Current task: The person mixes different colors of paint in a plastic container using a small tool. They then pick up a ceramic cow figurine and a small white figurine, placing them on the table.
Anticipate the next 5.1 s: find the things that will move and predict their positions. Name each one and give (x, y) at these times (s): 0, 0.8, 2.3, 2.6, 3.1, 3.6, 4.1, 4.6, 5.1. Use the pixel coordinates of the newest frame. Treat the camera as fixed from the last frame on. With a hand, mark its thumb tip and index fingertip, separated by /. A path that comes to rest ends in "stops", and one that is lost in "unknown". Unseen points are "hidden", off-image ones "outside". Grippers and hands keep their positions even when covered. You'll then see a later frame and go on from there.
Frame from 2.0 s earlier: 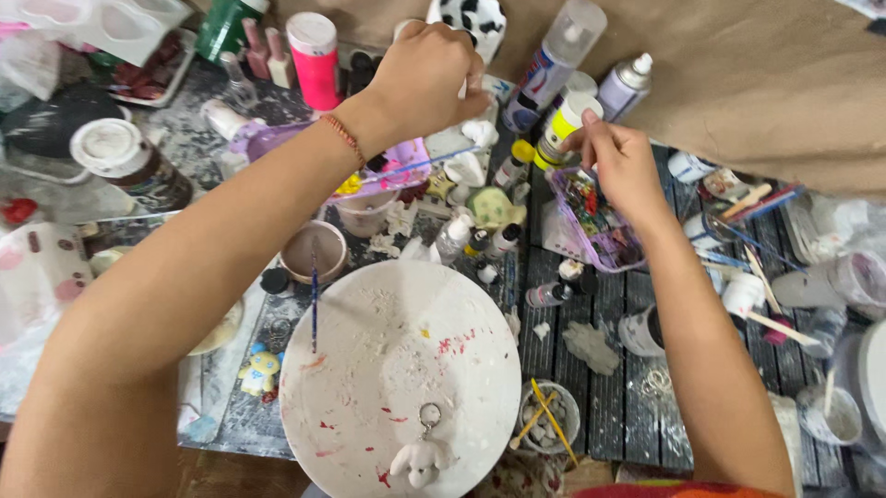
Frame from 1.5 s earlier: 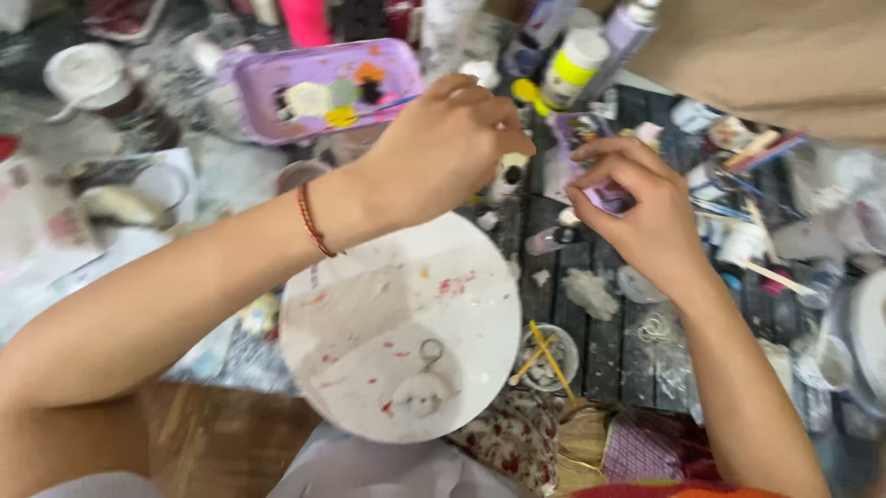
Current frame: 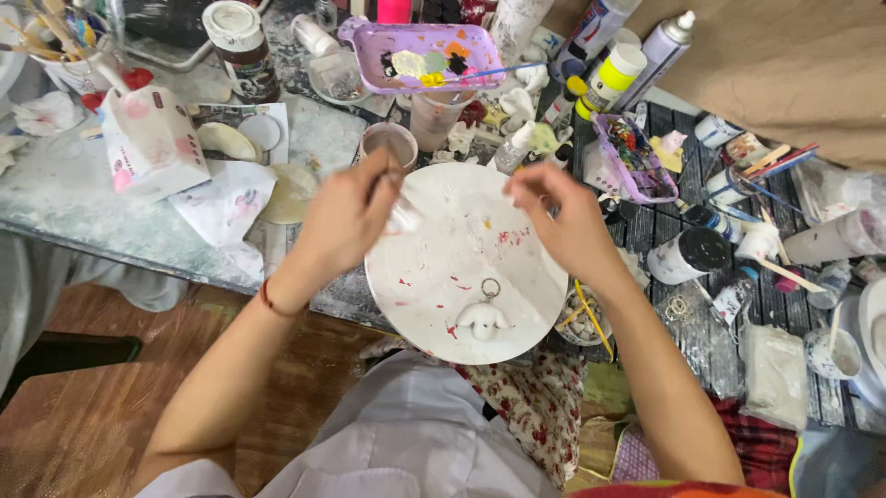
purple plastic paint tray: (426, 58) (432, 38) (404, 275) (425, 279) (427, 277) (453, 265) (526, 247) (507, 240) (505, 240)
thin blue paintbrush: (487, 73) hidden (516, 253) (517, 280) (530, 295) (561, 281) (617, 275) (578, 267) (581, 282)
small white bottle with black cap: (401, 213) (377, 123) (337, 405) (358, 406) (363, 403) (392, 389) (438, 326) hidden hidden
left hand: (394, 177)/(391, 180) (374, 71)/(392, 95) (352, 343)/(366, 353) (375, 344)/(382, 359) (379, 342)/(387, 355) (408, 330)/(432, 321) (469, 274)/(475, 285) (440, 259)/(425, 241) (433, 253)/(432, 214)
right hand: (513, 191)/(513, 183) (515, 239)/(522, 212) (569, 233)/(554, 234) (563, 267)/(550, 268) (584, 284)/(572, 282) (619, 280)/(605, 279) (670, 297)/(656, 289) (627, 282)/(614, 278) (616, 295)/(601, 291)

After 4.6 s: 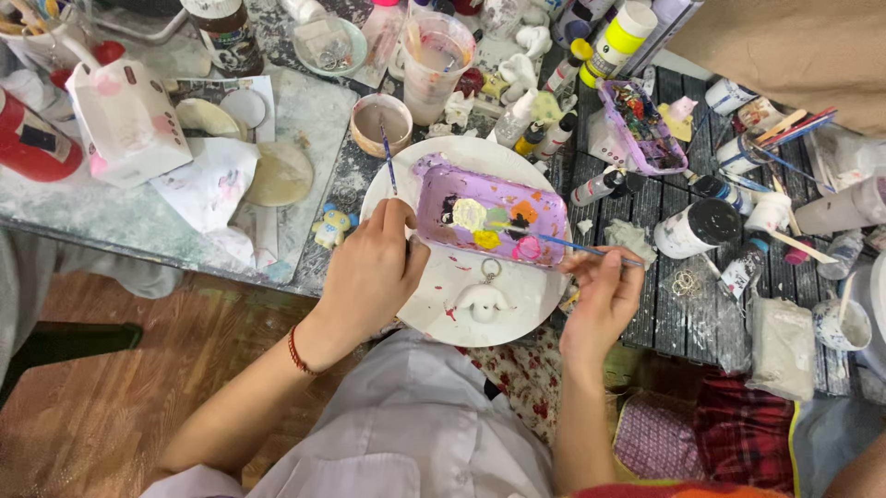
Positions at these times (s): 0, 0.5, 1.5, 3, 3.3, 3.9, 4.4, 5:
thin blue paintbrush: (565, 243) (564, 258) (485, 60) (551, 278) (549, 275) (553, 273) (552, 277) (550, 284)
left hand: (422, 239)/(406, 222) (415, 234)/(411, 194) (407, 103)/(430, 32) (450, 250)/(481, 213) (457, 246)/(477, 213) (456, 250)/(477, 213) stops
right hand: (618, 257)/(605, 253) (605, 271)/(591, 266) (491, 54)/(495, 53) (577, 288)/(583, 285) (575, 287)/(580, 284) (577, 285)/(583, 281) (575, 287)/(581, 286) (564, 295)/(569, 291)

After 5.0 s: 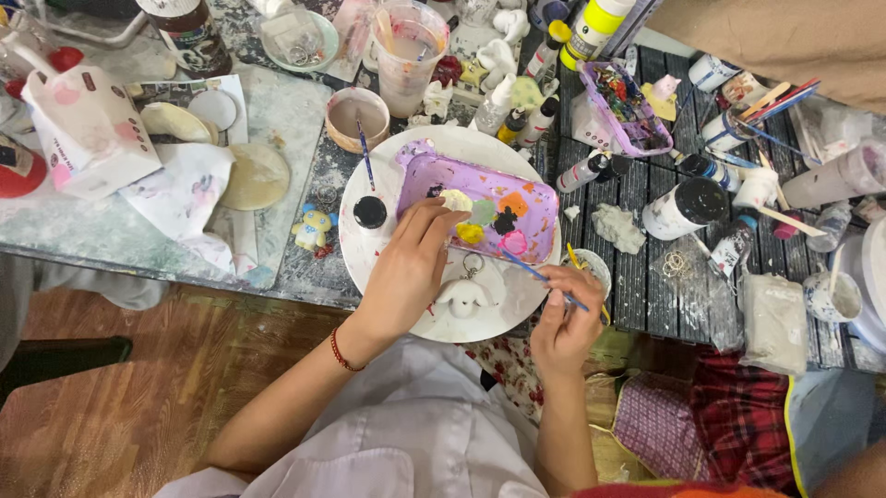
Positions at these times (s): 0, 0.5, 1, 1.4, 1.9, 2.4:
right hand: (556, 289)/(562, 285) (559, 289)/(565, 284) (564, 297)/(574, 291) (566, 297)/(572, 290) (573, 289)/(576, 284) (574, 287)/(578, 285)

